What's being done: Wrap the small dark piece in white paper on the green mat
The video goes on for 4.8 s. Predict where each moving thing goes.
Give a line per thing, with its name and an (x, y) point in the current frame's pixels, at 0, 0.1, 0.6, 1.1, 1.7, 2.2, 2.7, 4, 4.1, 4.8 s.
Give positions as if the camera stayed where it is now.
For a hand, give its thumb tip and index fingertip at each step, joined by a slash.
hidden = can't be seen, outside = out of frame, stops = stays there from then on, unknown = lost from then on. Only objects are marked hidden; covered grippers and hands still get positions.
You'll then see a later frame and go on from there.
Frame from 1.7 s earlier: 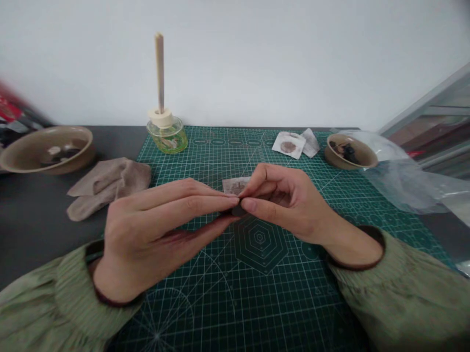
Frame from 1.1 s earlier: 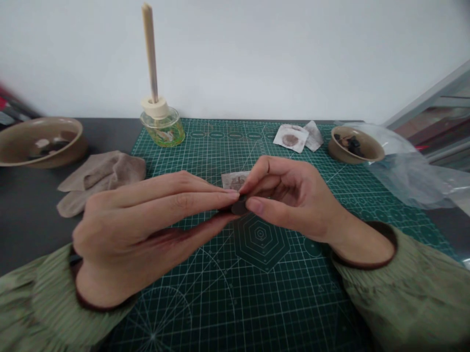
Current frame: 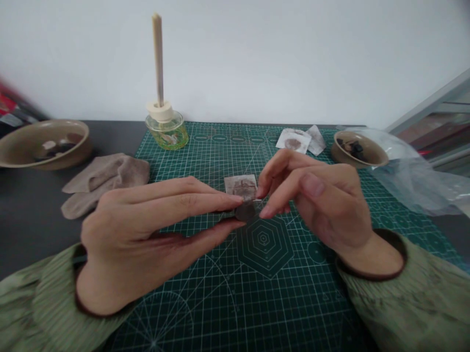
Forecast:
small dark round piece: (246, 212) (245, 210) (244, 209) (246, 213) (248, 216) (250, 220) (250, 221) (250, 230) (251, 230) (251, 234)
left hand: (235, 214)/(247, 206) (233, 211)/(249, 207) (233, 209)/(245, 205) (233, 213)/(249, 205) (237, 216)/(245, 209) (242, 223)/(251, 213) (238, 224)/(246, 209) (245, 233)/(251, 220) (246, 232)/(249, 220) (242, 232)/(252, 224)
right hand: (286, 179)/(261, 217) (298, 171)/(265, 213) (284, 179)/(248, 201) (241, 227)/(250, 216) (238, 234)/(252, 221) (243, 219)/(252, 224) (251, 213)/(252, 225) (252, 244)/(259, 237) (254, 248)/(260, 238) (245, 252)/(261, 239)

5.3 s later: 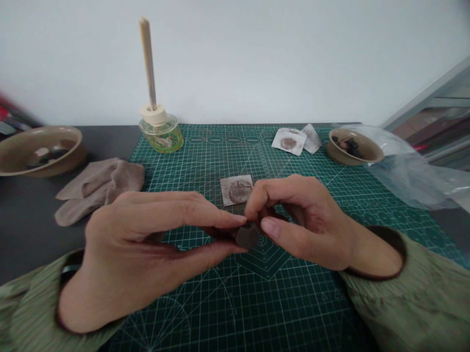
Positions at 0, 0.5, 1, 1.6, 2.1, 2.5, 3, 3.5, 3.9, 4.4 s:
small dark round piece: (248, 236) (249, 237) (248, 237) (249, 237) (248, 236) (249, 235) (247, 225) stops
left hand: (238, 238)/(249, 228) (239, 239)/(247, 229) (246, 240)/(254, 228) (248, 244)/(254, 228) (246, 242)/(251, 226) (244, 240)/(250, 224) (249, 234)/(249, 222) (246, 255)/(247, 217) (245, 254)/(246, 220) (245, 250)/(245, 221)
right hand: (248, 232)/(259, 239) (248, 254)/(257, 242) (243, 259)/(255, 240) (244, 257)/(255, 240) (246, 253)/(253, 239) (245, 252)/(255, 240) (248, 245)/(259, 236) (245, 236)/(258, 230) stops

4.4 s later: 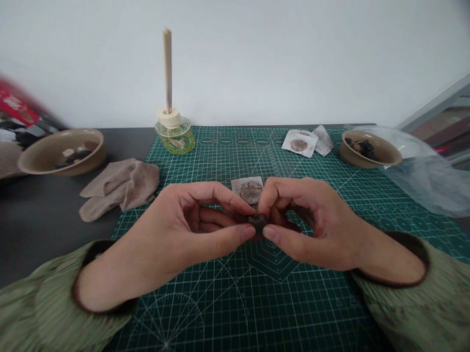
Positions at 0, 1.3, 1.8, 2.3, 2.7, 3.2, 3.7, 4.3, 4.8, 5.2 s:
small dark round piece: (257, 223) (259, 228) (260, 229) (259, 230) (260, 237) (259, 238) (262, 234) (260, 235) (260, 231) (258, 229)
left hand: (259, 250)/(260, 221) (256, 258)/(260, 223) (259, 260)/(262, 222) (258, 263)/(262, 225) (259, 268)/(261, 234) (260, 267)/(260, 235) (257, 268)/(262, 228) (257, 262)/(262, 234) (261, 252)/(262, 229) (260, 252)/(262, 228)
right hand: (255, 235)/(271, 232) (260, 237)/(273, 235) (261, 240)/(274, 236) (258, 243)/(274, 233) (257, 250)/(265, 240) (253, 254)/(262, 241) (255, 250)/(270, 236) (258, 250)/(267, 240) (257, 239)/(264, 237) (254, 238)/(265, 235)

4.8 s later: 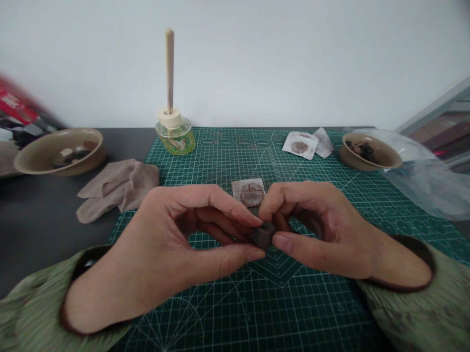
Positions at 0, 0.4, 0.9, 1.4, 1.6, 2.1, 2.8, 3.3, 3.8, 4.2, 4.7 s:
small dark round piece: (263, 235) (261, 233) (261, 234) (253, 206) (254, 205) (253, 206) (253, 205) (256, 213) (257, 227) (258, 228) (255, 203)
left hand: (264, 257)/(266, 233) (263, 256)/(266, 232) (260, 256)/(263, 228) (258, 225)/(252, 202) (257, 226)/(250, 203) (255, 224)/(250, 202) (255, 224)/(249, 201) (257, 238)/(251, 210) (259, 248)/(254, 223) (260, 246)/(259, 223) (254, 220)/(252, 202)
right hand: (259, 243)/(267, 241) (257, 242)/(268, 239) (260, 240)/(270, 237) (250, 224)/(253, 205) (249, 225)/(250, 202) (249, 225)/(249, 199) (252, 215)/(252, 202) (255, 223)/(257, 212) (260, 244)/(256, 221) (262, 243)/(255, 219) (254, 214)/(257, 202)

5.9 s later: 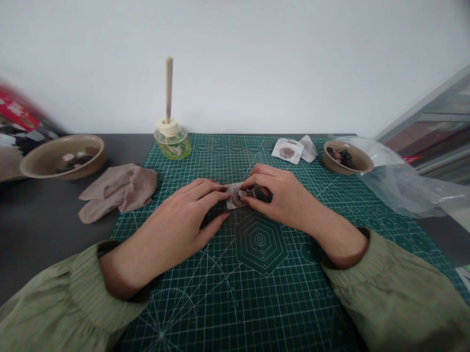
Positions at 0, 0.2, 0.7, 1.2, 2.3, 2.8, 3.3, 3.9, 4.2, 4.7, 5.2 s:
small dark round piece: (242, 194) (243, 193) (246, 198) (247, 197) (237, 198) (246, 199) (237, 191) (246, 192) (239, 204) (240, 210) (243, 216)
left hand: (226, 213)/(233, 198) (226, 213)/(232, 198) (226, 214)/(230, 198) (226, 215)/(231, 200) (227, 214)/(231, 201) (226, 215)/(232, 200) (226, 215)/(232, 201) (230, 214)/(234, 194) (236, 211)/(237, 201) (238, 216)/(241, 211) (247, 221)/(242, 212)
right hand: (242, 196)/(240, 193) (243, 196)/(243, 193) (244, 201)/(244, 197) (243, 200)/(243, 198) (237, 200)/(239, 197) (241, 201)/(241, 198) (239, 197)/(241, 195) (238, 205)/(241, 194) (238, 229)/(239, 198) (241, 225)/(243, 199) (244, 232)/(247, 205)

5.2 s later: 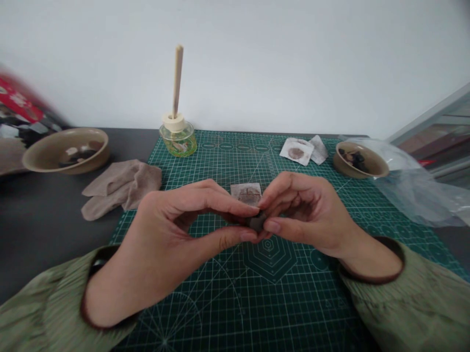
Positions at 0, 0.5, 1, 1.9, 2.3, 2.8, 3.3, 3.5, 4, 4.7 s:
small dark round piece: (257, 222) (257, 225) (249, 222) (251, 225) (242, 211) (246, 201) (250, 210) (250, 213) (243, 203) (245, 244)
left hand: (261, 228)/(256, 217) (260, 231)/(263, 221) (244, 223)/(249, 218) (240, 229)/(252, 215) (249, 227)/(256, 208) (253, 215)/(255, 196) (252, 219)/(260, 202) (252, 231)/(259, 206) (256, 218)/(243, 205) (250, 266)/(254, 239)
right hand: (257, 239)/(261, 210) (258, 232)/(261, 211) (256, 236)/(256, 237) (289, 233)/(249, 235) (294, 224)/(249, 218) (253, 213)/(256, 199) (252, 215)/(255, 210) (253, 215)/(256, 211) (286, 170)/(284, 157) (294, 151)/(299, 142)

